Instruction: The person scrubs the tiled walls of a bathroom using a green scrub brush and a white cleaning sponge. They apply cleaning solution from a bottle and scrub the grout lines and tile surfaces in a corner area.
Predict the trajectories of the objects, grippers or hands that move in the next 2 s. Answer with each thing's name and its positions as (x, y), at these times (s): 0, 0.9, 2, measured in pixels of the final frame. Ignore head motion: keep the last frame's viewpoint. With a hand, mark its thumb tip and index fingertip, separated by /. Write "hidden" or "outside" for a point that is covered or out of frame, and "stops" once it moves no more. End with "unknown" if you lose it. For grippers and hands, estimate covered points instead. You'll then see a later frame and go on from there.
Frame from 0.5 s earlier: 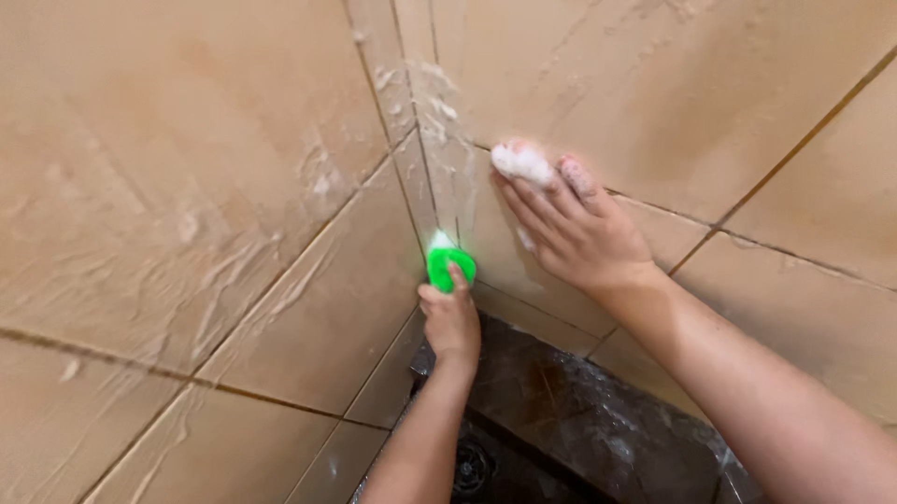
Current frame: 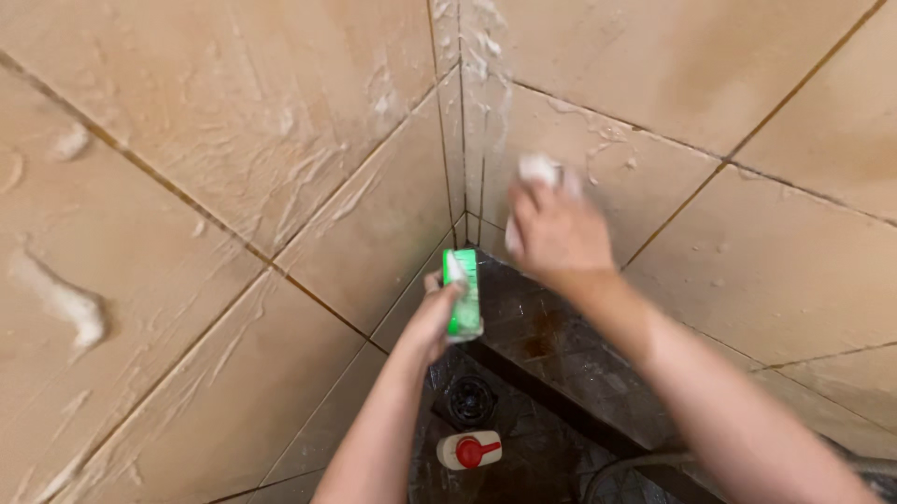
green scrub brush: (461, 294) (463, 273) (433, 252)
left hand: (463, 289)/(450, 277) (463, 351)/(443, 318) (447, 340)/(446, 324)
right hand: (519, 228)/(521, 187) (479, 259)/(465, 260) (439, 244)/(448, 237)

